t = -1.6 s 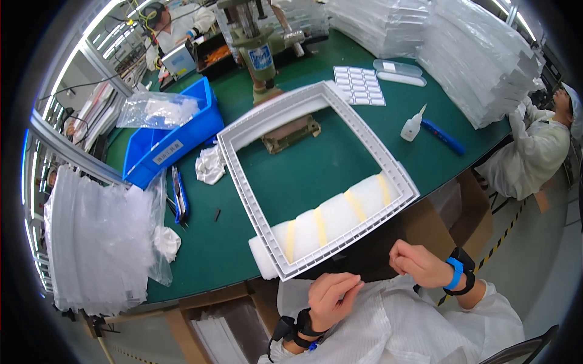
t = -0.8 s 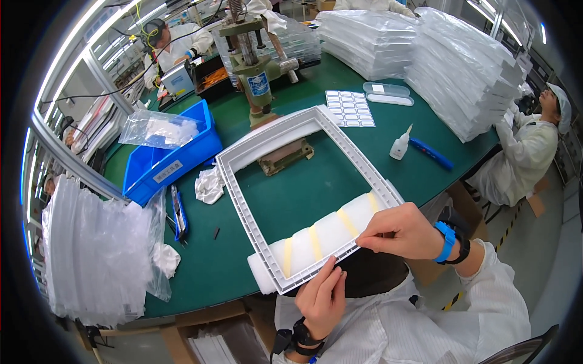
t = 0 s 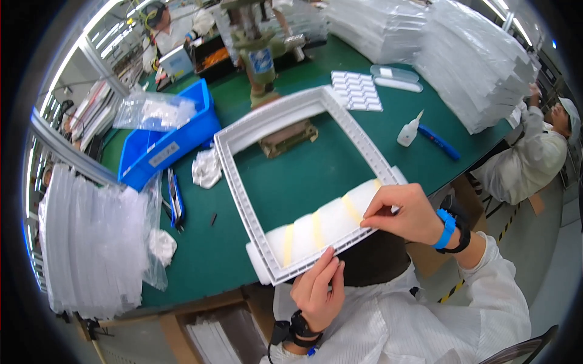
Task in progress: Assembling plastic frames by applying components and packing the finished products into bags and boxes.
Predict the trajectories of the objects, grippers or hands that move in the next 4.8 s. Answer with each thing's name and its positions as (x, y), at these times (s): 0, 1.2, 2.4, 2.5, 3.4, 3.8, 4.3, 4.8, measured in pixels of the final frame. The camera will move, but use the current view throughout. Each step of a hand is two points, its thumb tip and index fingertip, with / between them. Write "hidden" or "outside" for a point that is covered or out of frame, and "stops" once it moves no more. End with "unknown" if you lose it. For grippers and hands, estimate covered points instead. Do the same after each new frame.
blue tester pen: (439, 142) (439, 142) (439, 142) (436, 138) (370, 283) (407, 249) (439, 158) (442, 161)
stack of small silver magnets: hidden hidden (340, 264) (343, 262) (341, 268) (342, 274) (378, 262) (388, 264)
left hand: (337, 261)/(333, 258) (345, 262)/(340, 257) (339, 265)/(336, 260) (339, 265)/(338, 261) (338, 269)/(335, 264) (341, 273)/(339, 268) (372, 266)/(373, 259) (381, 268)/(385, 260)
right hand: (367, 222)/(369, 216) (360, 240)/(359, 236) (418, 169)/(416, 160) (436, 149)/(438, 133) (364, 273)/(351, 276) (411, 253)/(397, 239) (437, 168)/(436, 159) (394, 266)/(387, 261)

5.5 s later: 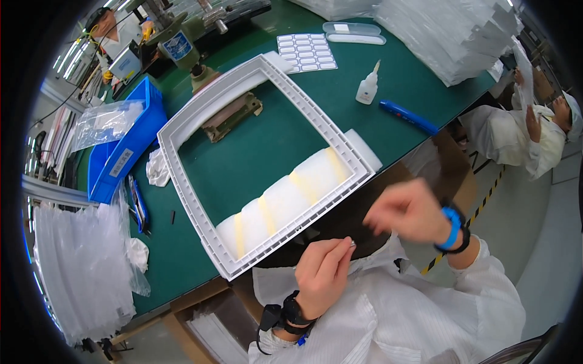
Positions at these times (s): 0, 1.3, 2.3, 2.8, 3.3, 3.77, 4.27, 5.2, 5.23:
blue tester pen: (409, 117) (399, 108) (388, 111) stops
stack of small silver magnets: (353, 243) (351, 233) (332, 239) (322, 243) (325, 241) (318, 240) (309, 246) (283, 253) (281, 253)
left hand: (349, 246)/(348, 241) (350, 237)/(348, 229) (368, 270)/(371, 267) (322, 244)/(316, 241) (322, 242)/(316, 239) (315, 242)/(309, 238) (309, 246)/(301, 241) (283, 256)/(270, 254) (282, 257)/(269, 255)
right hand: (383, 204)/(378, 204) (400, 121)/(400, 113) (379, 224)/(375, 222) (323, 96)/(328, 99) (318, 96)/(327, 92) (315, 98)/(324, 96) (316, 88)/(318, 91) (288, 252)/(287, 250) (286, 255)/(286, 251)

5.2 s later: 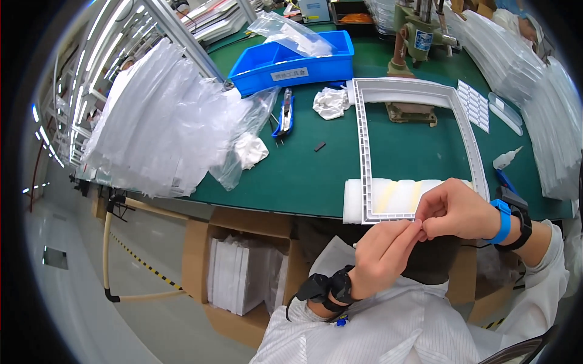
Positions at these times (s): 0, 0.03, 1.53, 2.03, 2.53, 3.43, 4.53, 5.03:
stack of small silver magnets: (420, 227) (419, 227) hidden (391, 226) (388, 228) (381, 224) (393, 226) (391, 226)
left hand: (412, 232)/(417, 221) (411, 232)/(415, 222) (408, 240)/(408, 231) (389, 231)/(388, 220) (383, 230)/(383, 221) (374, 226)/(376, 218) (383, 231)/(386, 222) (382, 230)/(385, 224)
right hand: (427, 228)/(420, 228) (425, 229)/(419, 228) (414, 87)/(411, 84) (412, 119)/(411, 119) (396, 224)/(392, 223) (384, 225)/(384, 224) (400, 229)/(396, 228) (392, 228)/(395, 227)

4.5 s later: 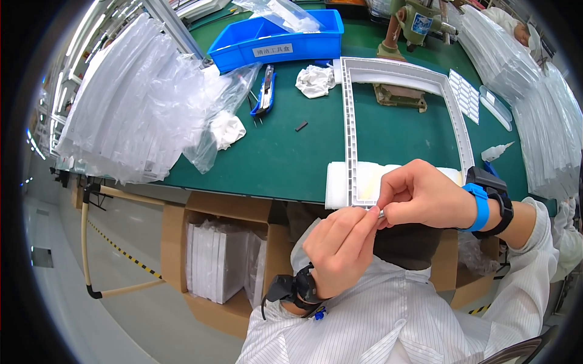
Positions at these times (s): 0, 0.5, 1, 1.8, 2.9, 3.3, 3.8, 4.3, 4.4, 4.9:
stack of small silver magnets: (381, 214) (379, 213) (340, 193) (355, 194) (356, 198) (351, 190) (350, 187) hidden hidden hidden
left hand: (369, 219)/(374, 210) (368, 217)/(372, 211) (339, 196)/(332, 190) (355, 197)/(353, 189) (357, 200)/(353, 192) (353, 192)/(349, 185) (349, 191)/(348, 185) (305, 116)/(301, 115) (292, 108)/(287, 107) (296, 97)/(293, 95)
right hand: (388, 217)/(384, 215) (380, 216)/(383, 215) (384, 148)/(378, 151) (357, 119)/(355, 118) (366, 124)/(355, 123) (358, 107)/(355, 112) (345, 122)/(346, 132) (404, 126)/(392, 124) (490, 147)/(476, 145) (497, 180)/(502, 170)

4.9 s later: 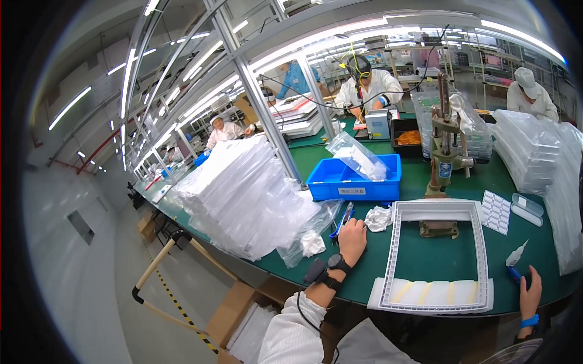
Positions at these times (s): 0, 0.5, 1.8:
blue tester pen: (516, 277) (534, 281) (436, 236)
left hand: (365, 229)/(363, 227) (368, 231)/(367, 228) (375, 233)/(378, 231)
right hand: (528, 278)/(534, 267) (537, 288)/(538, 278) (431, 227)/(428, 235)

